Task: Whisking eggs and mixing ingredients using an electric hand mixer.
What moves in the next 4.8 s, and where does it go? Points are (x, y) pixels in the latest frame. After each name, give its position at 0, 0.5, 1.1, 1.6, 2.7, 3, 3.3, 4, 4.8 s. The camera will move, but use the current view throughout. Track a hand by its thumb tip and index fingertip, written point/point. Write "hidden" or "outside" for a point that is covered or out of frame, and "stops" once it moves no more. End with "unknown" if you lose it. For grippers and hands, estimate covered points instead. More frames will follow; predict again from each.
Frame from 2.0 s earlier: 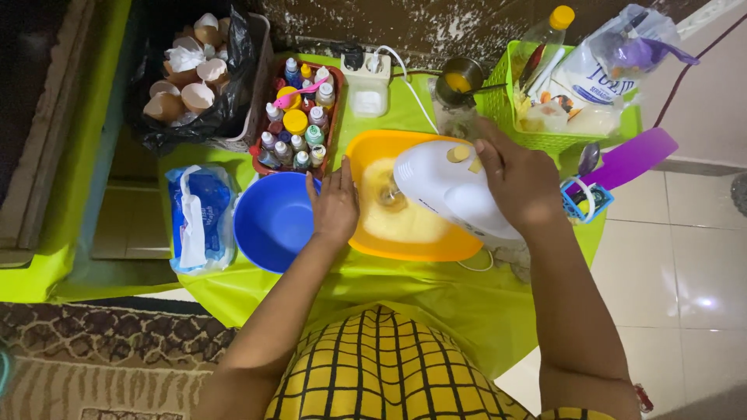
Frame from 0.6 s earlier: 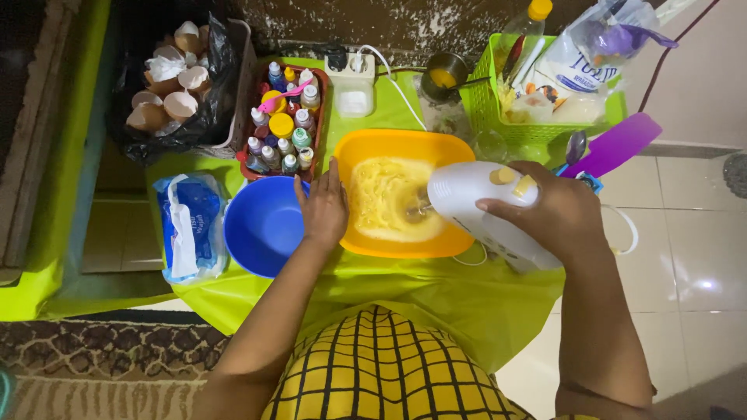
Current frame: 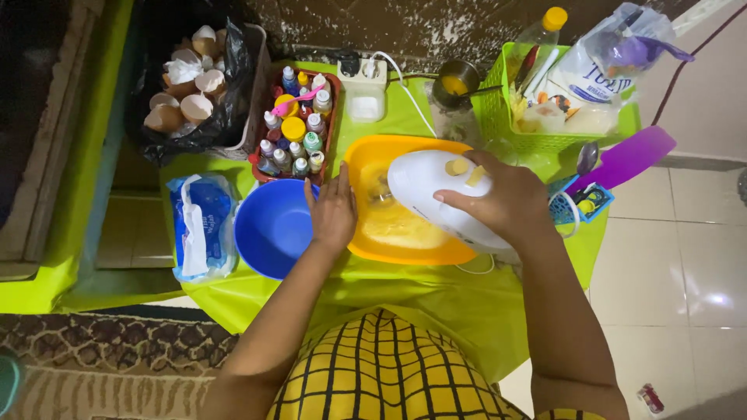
white electric hand mixer: (449, 196) (465, 226) (507, 225) (459, 201) (473, 202) (451, 210) (479, 231) (516, 245) (453, 207)
blue round plastic bowl: (281, 228) (281, 228) (281, 228) (281, 228) (281, 228) (281, 228) (281, 228) (284, 233) (267, 222)
left hand: (350, 191)/(342, 163) (348, 192)/(341, 165) (346, 191)/(333, 169) (345, 191)/(340, 184) (342, 191)/(339, 182) (341, 191)/(338, 182) (344, 193)/(339, 180) (244, 249)/(225, 223) (231, 228)/(220, 208)
right hand: (439, 197)/(468, 162) (464, 243)/(483, 196) (505, 231)/(538, 190) (453, 203)/(481, 165) (467, 205)/(498, 167) (444, 217)/(468, 175) (479, 251)/(501, 200) (523, 262)/(554, 229) (459, 218)/(484, 187)

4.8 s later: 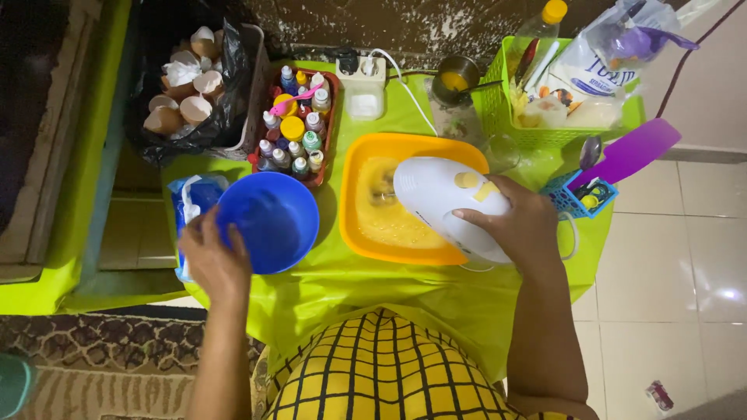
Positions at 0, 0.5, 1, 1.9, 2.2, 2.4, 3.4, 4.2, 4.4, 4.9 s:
white electric hand mixer: (453, 203) (467, 220) (462, 201) (449, 224) (482, 223) (494, 225) (479, 225) (434, 198) (434, 191) (432, 208)
left hand: (231, 229)/(220, 208) (348, 211)/(330, 183) (347, 208)/(347, 192) (349, 212)/(341, 190) (384, 317)/(383, 289) (378, 316)/(376, 305) (397, 319)/(417, 311) (367, 265)/(358, 278) (355, 246)/(347, 235) (348, 180)/(342, 172)
right hand: (459, 214)/(484, 182) (479, 238)/(501, 200) (465, 212)/(493, 179) (461, 241)/(478, 202) (488, 243)/(512, 206) (504, 240)/(532, 205) (486, 237)/(510, 201) (439, 207)/(457, 169) (440, 199)/(459, 161) (444, 227)/(450, 172)

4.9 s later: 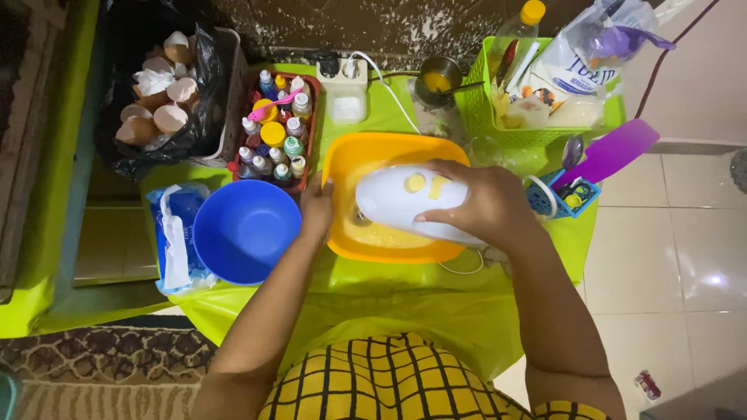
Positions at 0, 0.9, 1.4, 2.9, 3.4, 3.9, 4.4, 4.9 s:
white electric hand mixer: (416, 203) (453, 187) (440, 207) (417, 172) (409, 190) (474, 214) (457, 196) (431, 206)
orange square mixing bowl: (396, 197) (395, 187) (397, 186) (397, 189) (393, 185) (389, 184) (385, 180) (387, 186)
left hand: (334, 179)/(328, 172) (332, 170)/(331, 159) (331, 168)/(331, 156) (329, 170)/(330, 158) (324, 171)/(322, 160) (324, 172)/(322, 159) (325, 181)/(317, 165) (335, 210)/(322, 202)
right hand: (428, 221)/(432, 166) (453, 198)/(473, 151) (453, 225)/(455, 170) (416, 181)/(427, 134) (413, 204)/(419, 151) (479, 229)/(507, 200) (459, 202)/(490, 177) (438, 220)/(465, 192)

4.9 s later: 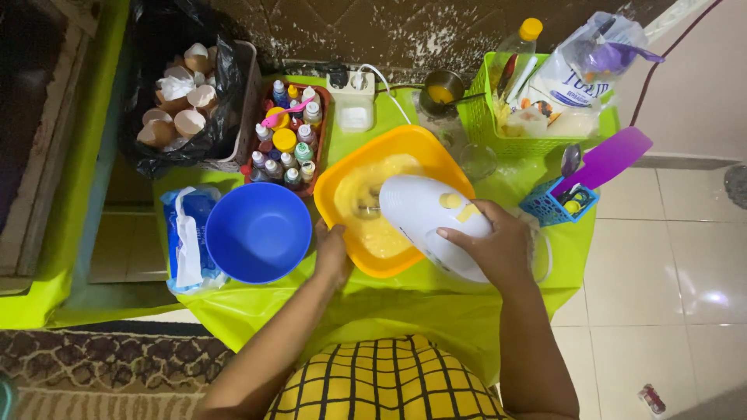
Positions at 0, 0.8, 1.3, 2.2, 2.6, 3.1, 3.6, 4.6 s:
white electric hand mixer: (437, 222) (430, 221) (449, 207) (438, 205) (474, 209) (471, 245) (432, 219) (434, 176)
left hand: (340, 224)/(327, 216) (340, 226)/(338, 223) (314, 209)/(322, 205) (317, 216)/(318, 213) (317, 215)/(317, 212) (317, 216)/(316, 214) (319, 217)/(322, 213) (338, 220)/(318, 208)
right hand: (443, 236)/(469, 209) (435, 241)/(461, 210) (452, 214)/(483, 192) (437, 217)/(466, 187) (476, 217)/(504, 193) (479, 268)/(499, 228) (440, 234)/(461, 202) (424, 175)/(446, 137)

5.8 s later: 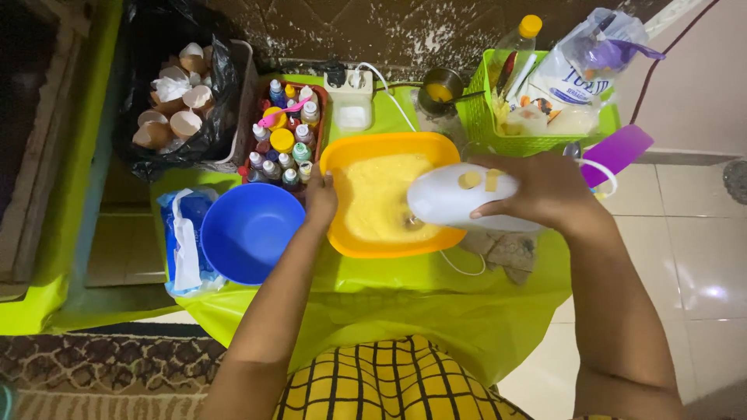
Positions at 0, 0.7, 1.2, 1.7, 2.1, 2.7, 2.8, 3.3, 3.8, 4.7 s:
white electric hand mixer: (469, 198) (462, 202) (444, 202) (414, 201) (411, 187) (448, 171) (460, 174) (478, 200) (448, 215) (418, 183)
right hand: (478, 219)/(474, 163) (468, 219)/(465, 166) (448, 222)/(443, 168) (420, 220)/(415, 165) (415, 202)/(413, 151) (447, 176)/(463, 130) (455, 176)/(473, 131) (476, 215)/(492, 165) (454, 233)/(455, 180) (419, 191)/(429, 142)

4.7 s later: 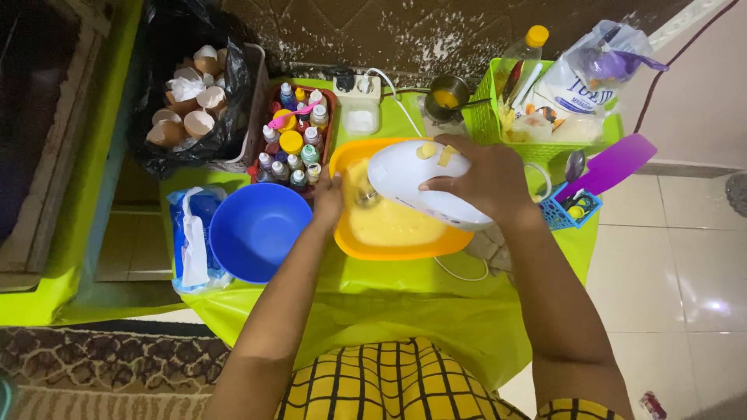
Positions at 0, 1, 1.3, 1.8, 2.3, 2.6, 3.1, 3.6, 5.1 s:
white electric hand mixer: (426, 182) (484, 203) (482, 192) (448, 178) (431, 178) (468, 178) (454, 179) (423, 180) (442, 208)
right hand: (427, 190)/(438, 143) (484, 214)/(497, 169) (479, 199)/(497, 156) (450, 185)/(463, 143) (435, 185)/(443, 141) (466, 185)/(483, 145) (451, 184)/(465, 142) (426, 187)/(436, 141) (449, 227)/(447, 175)

